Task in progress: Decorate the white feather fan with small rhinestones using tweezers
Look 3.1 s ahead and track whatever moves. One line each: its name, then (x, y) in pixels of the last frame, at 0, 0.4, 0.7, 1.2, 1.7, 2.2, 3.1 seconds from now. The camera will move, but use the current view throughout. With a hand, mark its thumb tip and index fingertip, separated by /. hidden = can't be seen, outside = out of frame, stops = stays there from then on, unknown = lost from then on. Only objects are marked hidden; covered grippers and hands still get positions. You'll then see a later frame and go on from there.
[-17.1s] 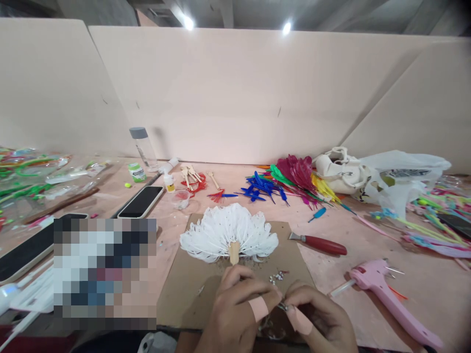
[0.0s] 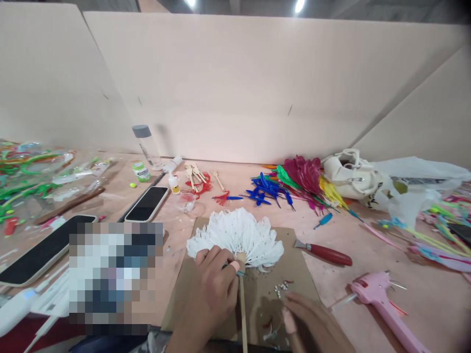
teal tweezers: (237, 272) (238, 273) (239, 273) (263, 297) (272, 309) (270, 307) (275, 299)
left hand: (228, 267)/(239, 277) (229, 266)/(239, 279) (229, 266)/(239, 278) (250, 292)/(272, 295) (261, 299)/(278, 308) (266, 296)/(277, 309) (273, 298)/(283, 304)

